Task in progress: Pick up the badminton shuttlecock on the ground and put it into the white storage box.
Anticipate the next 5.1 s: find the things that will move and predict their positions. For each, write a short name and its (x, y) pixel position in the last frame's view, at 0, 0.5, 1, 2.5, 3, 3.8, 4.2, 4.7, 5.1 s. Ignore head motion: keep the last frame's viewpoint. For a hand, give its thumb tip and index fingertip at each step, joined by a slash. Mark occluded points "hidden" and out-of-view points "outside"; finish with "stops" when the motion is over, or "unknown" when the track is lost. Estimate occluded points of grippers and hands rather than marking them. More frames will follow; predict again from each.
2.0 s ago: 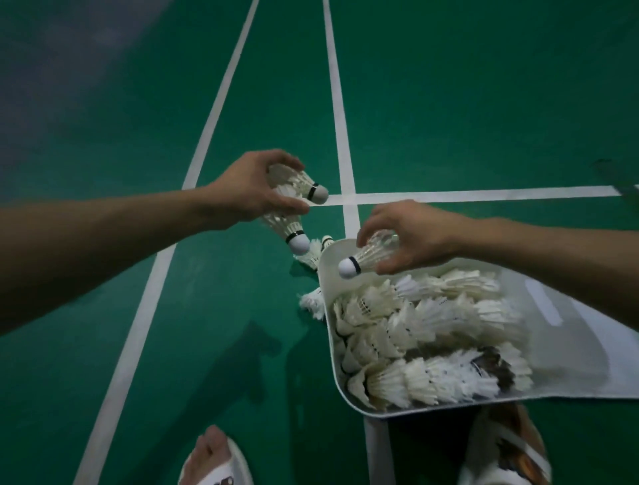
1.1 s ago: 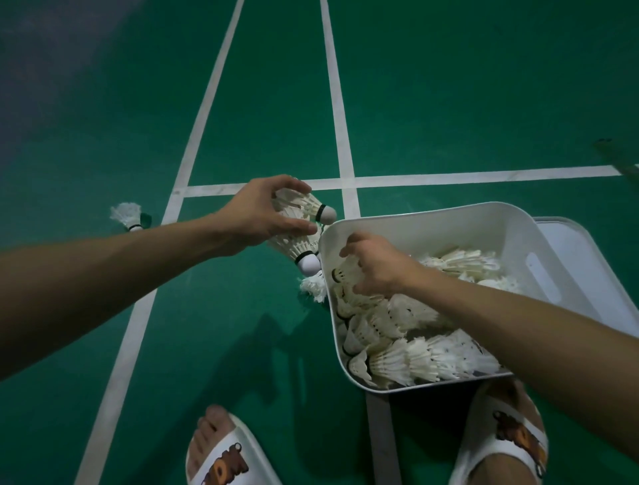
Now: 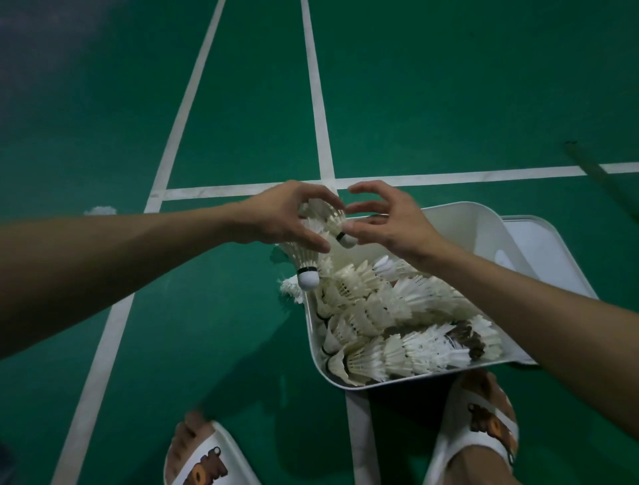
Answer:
white feather shuttlecock: (332, 223) (369, 251) (369, 244) hidden (352, 257) hidden hidden hidden hidden
white feather shuttlecock: (305, 263) (312, 268) (316, 257) (354, 227) (384, 234) (362, 254) (364, 253) hidden hidden
left hand: (333, 251)/(345, 209) (337, 263)/(352, 217) (311, 252)/(324, 232) (360, 246)/(361, 199) (344, 252)/(347, 226) (334, 267)/(345, 250) (338, 260)/(347, 237) (261, 237)/(255, 208) (252, 247)/(253, 217)
right hand: (341, 229)/(347, 194) (362, 265)/(354, 209) (353, 254)/(363, 219) (351, 255)/(356, 184) (379, 253)/(370, 205) (360, 271)/(360, 228) (359, 276)/(364, 228) (300, 214)/(306, 198) (283, 220)/(284, 200)

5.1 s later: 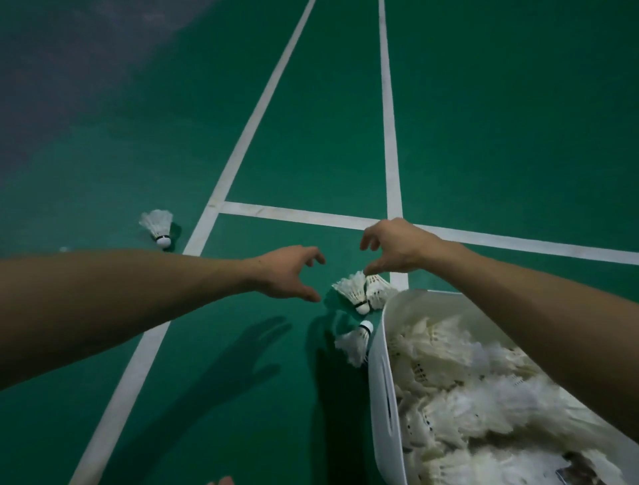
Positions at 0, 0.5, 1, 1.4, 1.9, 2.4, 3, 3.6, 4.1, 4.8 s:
white feather shuttlecock: (379, 290) (379, 290) (374, 285) (374, 283) (425, 233) (534, 300) (506, 360) (518, 346) hidden hidden
frayed white shuttlecock: (352, 291) (352, 291) (353, 293) (351, 296) (342, 255) (449, 285) (449, 332) (476, 351) (493, 373) (546, 344)
frayed white shuttlecock: (355, 343) (355, 343) (354, 336) (353, 323) (340, 284) (439, 334) (439, 384) (441, 391) (454, 393) (461, 386)
left hand: (321, 297)/(322, 259) (366, 331)/(355, 268) (357, 357)/(362, 278) (347, 312)/(355, 287) (332, 266)/(334, 242) (438, 301)/(460, 261) (439, 355)/(453, 316) (450, 366)/(473, 339) (474, 375)/(491, 344) (458, 366)/(500, 332)
right hand: (360, 273)/(361, 247) (367, 286)/(356, 256) (365, 300)/(361, 274) (363, 299)/(359, 275) (420, 258)/(418, 224) (515, 315)/(514, 272) (485, 364)/(483, 313) (486, 364)/(484, 301) (495, 393)/(492, 330) (549, 360)/(537, 312)

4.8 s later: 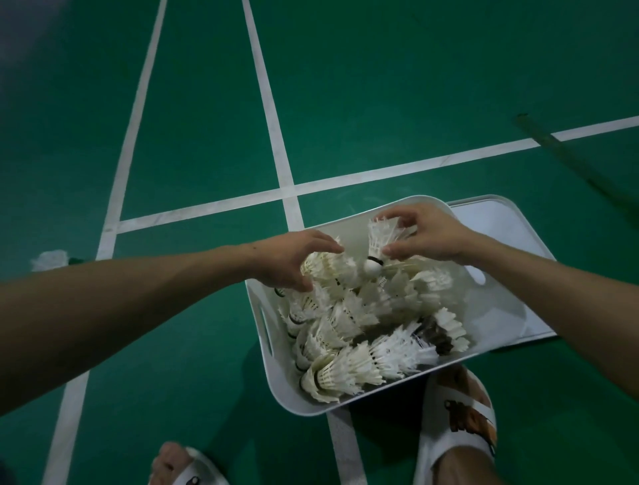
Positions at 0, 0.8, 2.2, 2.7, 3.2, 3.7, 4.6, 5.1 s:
frayed white shuttlecock: (382, 243) (355, 251) hidden hidden hidden hidden hidden hidden
frayed white shuttlecock: (305, 302) (305, 302) (380, 240) (357, 252) (359, 253) (360, 250) hidden hidden
left hand: (315, 285)/(346, 247) (317, 273)/(327, 259) (332, 283)/(355, 235) (322, 272)/(356, 221) (316, 264)/(352, 228) (313, 274)/(354, 226) (33, 326)/(27, 303) outside
right hand: (385, 254)/(375, 221) (359, 268)/(357, 239) (367, 242)/(373, 217) (361, 260)/(364, 233) (361, 270)/(359, 243) (367, 265)/(367, 229) (103, 299)/(104, 279) (50, 283)/(45, 262)

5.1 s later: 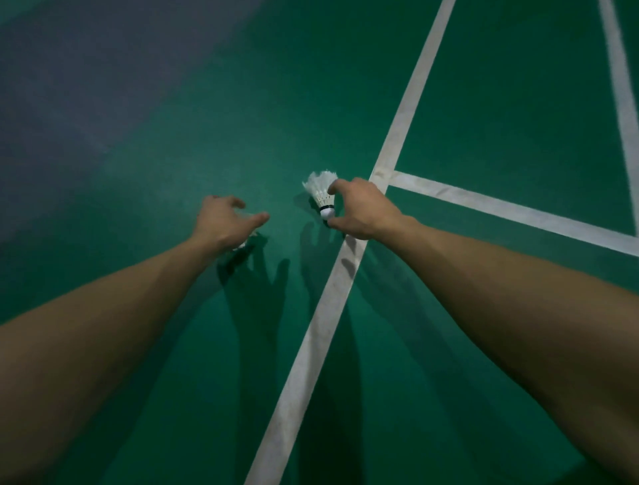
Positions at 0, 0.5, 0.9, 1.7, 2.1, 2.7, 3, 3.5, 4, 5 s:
white feather shuttlecock: (323, 193) (330, 212) (445, 222) outside outside outside outside hidden hidden hidden
frayed white shuttlecock: (238, 243) (286, 235) (415, 253) hidden hidden hidden hidden hidden hidden outside
left hand: (269, 211)/(244, 206) (296, 239)/(284, 219) (384, 258)/(375, 215) outside outside outside outside outside outside outside
right hand: (329, 216)/(329, 187) (322, 213)/(337, 192) (444, 225)/(457, 181) outside outside outside outside outside outside outside

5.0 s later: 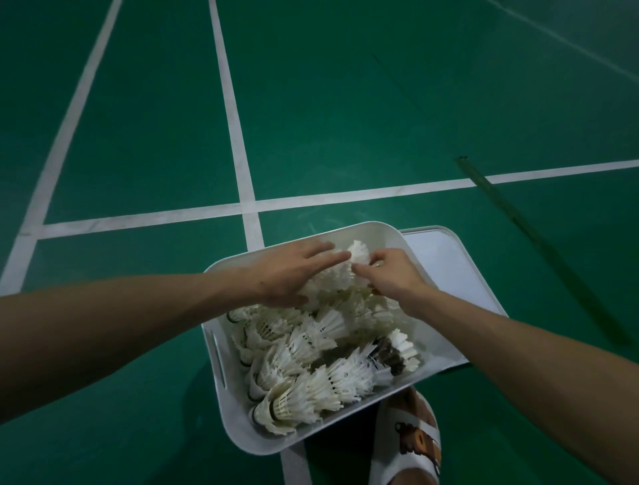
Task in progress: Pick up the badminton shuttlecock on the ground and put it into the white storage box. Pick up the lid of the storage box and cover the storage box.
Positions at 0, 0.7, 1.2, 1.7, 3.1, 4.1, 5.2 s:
frayed white shuttlecock: (352, 260) (343, 265) (298, 255) (301, 256) hidden hidden hidden
white storage box lid: (449, 284) (449, 284) (449, 284) (449, 284) (433, 291) (340, 160) (270, 299)
left hand: (310, 296)/(352, 243) (267, 288)/(317, 258) (246, 303)/(277, 251) (299, 270)/(297, 233) (434, 248)/(428, 211) (265, 196)/(236, 174) (185, 347)/(158, 310)
right hand: (350, 265)/(360, 270) (343, 279)/(335, 247) (299, 267)/(294, 233) (322, 258)/(319, 221) (460, 305)/(510, 299) (393, 186)/(412, 172) (342, 273)/(359, 235)

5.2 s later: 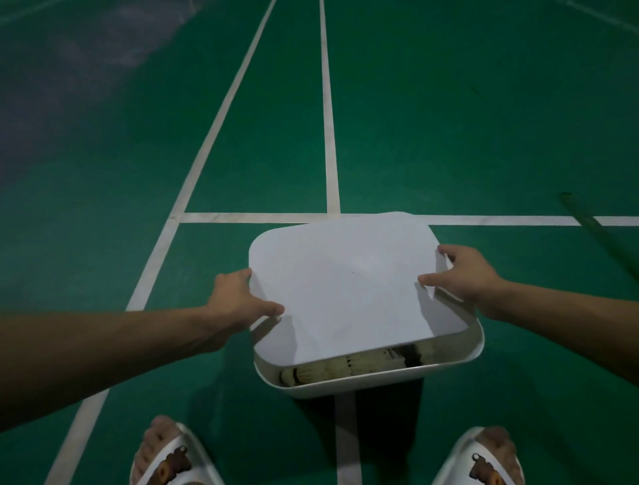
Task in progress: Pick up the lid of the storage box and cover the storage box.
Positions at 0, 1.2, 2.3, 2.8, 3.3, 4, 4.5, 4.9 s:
white storage box lid: (354, 288) (339, 301) (368, 324) (379, 320) (377, 318) (380, 314) (369, 276) (355, 266)
left hand: (282, 314)/(264, 283) (263, 320)/(259, 275) (329, 368)/(319, 283) (359, 373)/(356, 293) (373, 365)/(358, 294) (328, 296)/(313, 246) (325, 271)/(308, 230) (326, 270)/(313, 229)
right hand: (417, 282)/(437, 252) (419, 301)/(445, 267) (433, 396)/(424, 291) (434, 384)/(431, 297) (434, 386)/(436, 293) (417, 287)/(444, 246) (397, 276)/(431, 239) (399, 274)/(429, 238)

